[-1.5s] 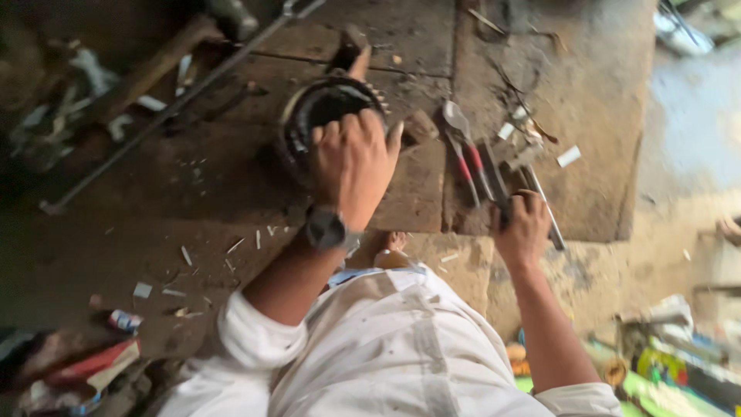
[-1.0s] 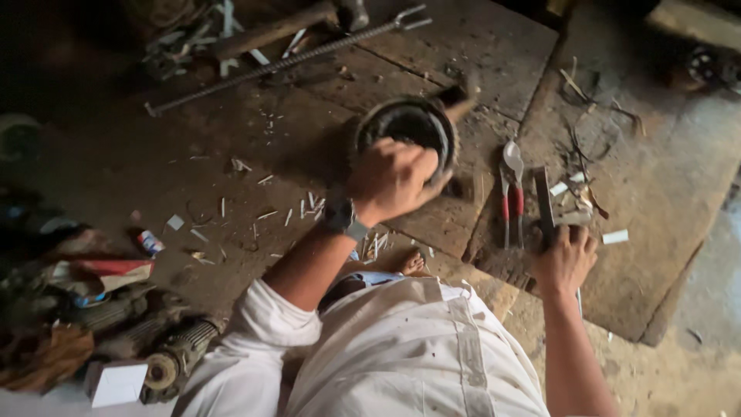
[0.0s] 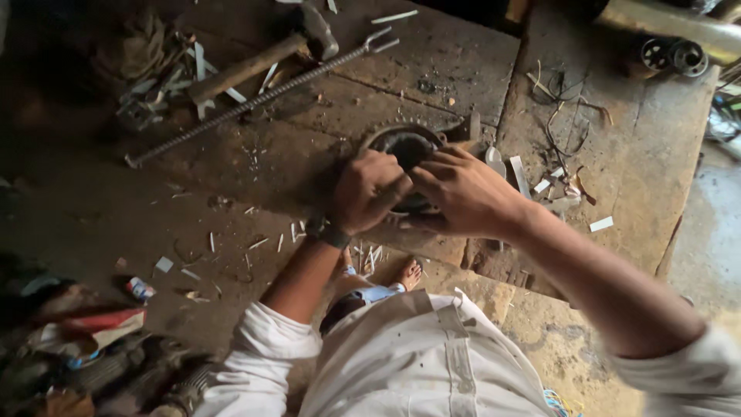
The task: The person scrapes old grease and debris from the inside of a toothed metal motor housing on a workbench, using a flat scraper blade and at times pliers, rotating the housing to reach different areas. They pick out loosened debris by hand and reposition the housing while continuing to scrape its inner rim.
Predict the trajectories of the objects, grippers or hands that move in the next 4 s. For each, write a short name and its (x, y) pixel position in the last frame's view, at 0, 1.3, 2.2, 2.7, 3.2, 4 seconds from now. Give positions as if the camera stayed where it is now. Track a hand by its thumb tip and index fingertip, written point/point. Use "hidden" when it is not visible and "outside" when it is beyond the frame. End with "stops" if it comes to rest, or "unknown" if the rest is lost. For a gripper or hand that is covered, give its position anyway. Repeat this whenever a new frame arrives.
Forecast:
finned metal motor housing: (405, 168) (388, 173) (400, 166) (393, 175) (406, 170) (401, 182)
black wire coil with white insulation strips: hidden hidden hidden hidden (394, 190) (252, 50)
left hand: (410, 182)/(390, 187) (391, 174)/(381, 189) unknown
right hand: (408, 219)/(417, 182) (384, 226)/(383, 200) (379, 170)/(373, 159) (393, 189)/(401, 190) (400, 176)/(407, 187) (603, 271)/(568, 255)

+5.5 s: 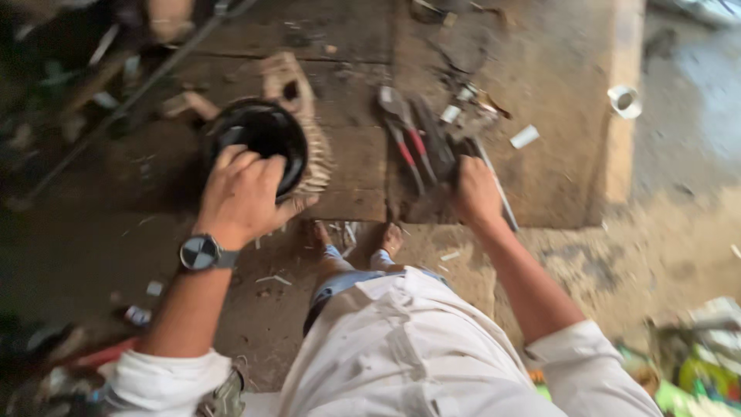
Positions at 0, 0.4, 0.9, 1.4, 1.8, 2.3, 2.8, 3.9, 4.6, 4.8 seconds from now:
finned metal motor housing: (262, 148) (268, 148) (283, 136) (284, 139) (267, 139) (268, 138) (269, 142) (256, 137) (269, 137) (268, 136)
flat steel scraper blade: (433, 139) (460, 162) (411, 202) (294, 207) (267, 206) (281, 217) (284, 201) (387, 225) (319, 200) (309, 200)
black wire coil with white insulation strips: hidden hidden hidden (283, 174) (283, 174) (283, 174) (283, 174) (265, 172) stops
left hand: (316, 196)/(276, 172) (307, 196)/(275, 174) (319, 149)/(291, 144) (236, 115)/(233, 94) (230, 116)/(226, 101) (231, 117)/(226, 98) (226, 118)/(223, 99) (236, 143)/(239, 126) (267, 187)/(248, 141) (267, 190)/(239, 138)
right hand: (447, 175)/(460, 154) (478, 191)/(483, 196) (438, 236)/(442, 204) (330, 240)/(330, 206) (298, 246)/(306, 207) (315, 271)/(311, 233) (299, 250)/(321, 252) (383, 251)/(395, 259) (330, 225)/(346, 208) (322, 220)/(362, 186)

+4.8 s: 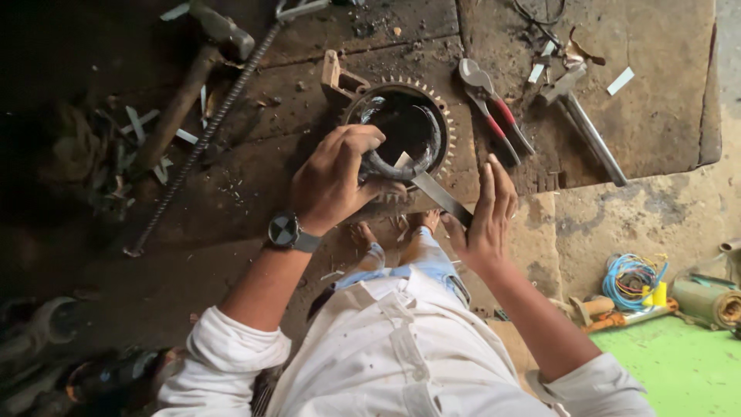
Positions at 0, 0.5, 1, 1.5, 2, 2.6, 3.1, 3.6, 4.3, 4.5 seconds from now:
finned metal motor housing: (397, 136) (400, 133) (395, 134) (394, 135) (393, 134) (386, 135) (380, 133) (393, 128) (395, 138) (398, 143)
flat steel scraper blade: (437, 193) (442, 197) (476, 186) (487, 158) (467, 167) (444, 168) (523, 117) (515, 104) stops
black wire coil with white insulation strips: (394, 171) (396, 173) (401, 170) (410, 164) (410, 164) (410, 164) (410, 162) (410, 161) (388, 172) (389, 176)
left hand: (400, 192)/(373, 144) (404, 190)/(384, 146) (407, 185)/(383, 146) (398, 173)/(366, 120) (399, 173)/(365, 111) (404, 165)/(373, 120) (451, 135)/(417, 148) (396, 124)/(385, 136) (367, 126)/(377, 157) (370, 121)/(380, 154)
right hand: (442, 211)/(484, 168) (451, 222)/(463, 210) (503, 223)/(498, 193) (531, 174)/(506, 158) (519, 189)/(499, 161) (484, 193)/(470, 160) (544, 150)/(546, 119) (477, 143)/(459, 123) (390, 196)/(398, 177) (387, 206)/(413, 185)

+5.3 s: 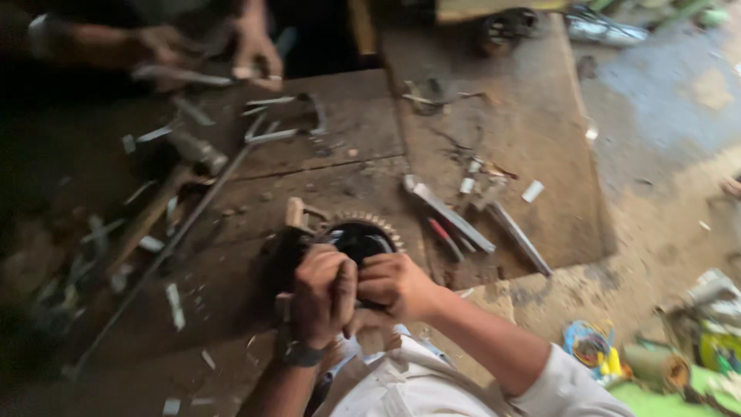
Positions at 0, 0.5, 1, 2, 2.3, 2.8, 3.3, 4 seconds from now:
finned metal motor housing: (355, 255) (351, 258) (353, 273) (353, 273) (348, 262) (347, 261) (346, 277) (347, 276)
flat steel scraper blade: (455, 219) (455, 219) (455, 219) (455, 219) (459, 225) (448, 214) (461, 215) (398, 310)
black wire coil with white insulation strips: (359, 297) (361, 317) (332, 263) (290, 186) stops
left hand: (346, 267)/(343, 280) (335, 283)/(336, 286) (211, 283)/(203, 222) (333, 315)/(315, 307) (416, 275)/(370, 264) (409, 276)/(374, 271) (371, 309)/(345, 290) (310, 242)/(292, 238)
right hand: (351, 325)/(373, 302) (344, 342)/(347, 315) (344, 149)/(357, 143) (491, 276)/(489, 266) (489, 267)/(488, 253) (464, 242)/(459, 214) (473, 233)/(478, 219) (455, 329)/(436, 302)

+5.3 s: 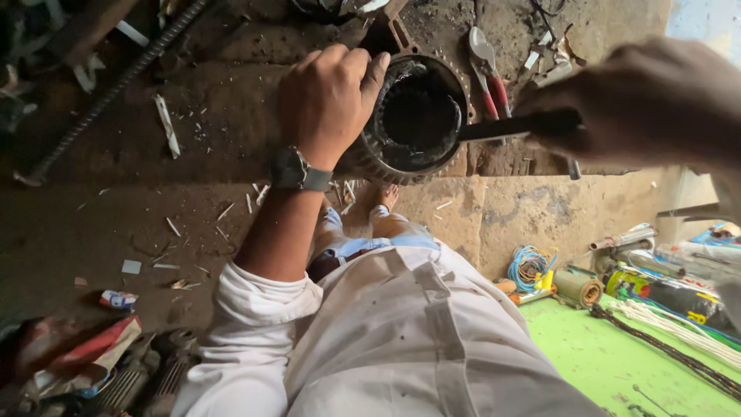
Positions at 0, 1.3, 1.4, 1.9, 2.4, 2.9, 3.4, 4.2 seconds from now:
finned metal motor housing: (413, 116) (409, 117) (413, 116) (413, 113) (410, 113) (407, 111) (407, 110) (398, 103)
flat steel scraper blade: (509, 127) (498, 151) (501, 150) (512, 145) (507, 148) (501, 149) (449, 137) (476, 175)
left hand: (387, 57)/(358, 77) (385, 58)/(358, 78) (385, 57)/(357, 77) (385, 53)/(352, 73) (381, 49)/(356, 68) (379, 49)/(353, 68) (379, 51)/(351, 68) (374, 41)/(342, 53)
right hand: (530, 147)/(520, 125) (541, 195)/(539, 175) (539, 190)/(534, 167) (562, 172)/(541, 148) (556, 177)/(541, 148) (520, 180)/(516, 148) (460, 160)/(469, 139) (493, 195)/(492, 165)

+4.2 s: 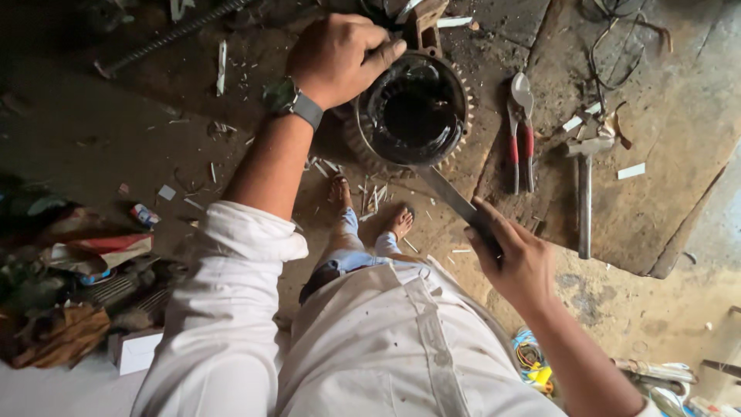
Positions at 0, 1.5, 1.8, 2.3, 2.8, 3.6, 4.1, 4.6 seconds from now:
flat steel scraper blade: (455, 200) (439, 172) (437, 173) (486, 164) (492, 134) (492, 134) (484, 141) (513, 156)
black wire coil with white insulation strips: (426, 151) (426, 151) (426, 151) (442, 141) (436, 149) outside (478, 80) (478, 80)
left hand: (402, 47)/(373, 51) (401, 45)/(376, 50) (401, 46)/(378, 47) (465, 162)/(428, 141) (450, 167)/(418, 156) (417, 38)/outside (362, 137)/(354, 118) (401, 51)/(387, 19)
right hand: (473, 231)/(481, 202) (447, 184)/(472, 188) (432, 179)/(446, 169) (489, 184)/(504, 198) (507, 130)/(487, 116) outside (488, 145)/(506, 134) (527, 199)/(536, 180)

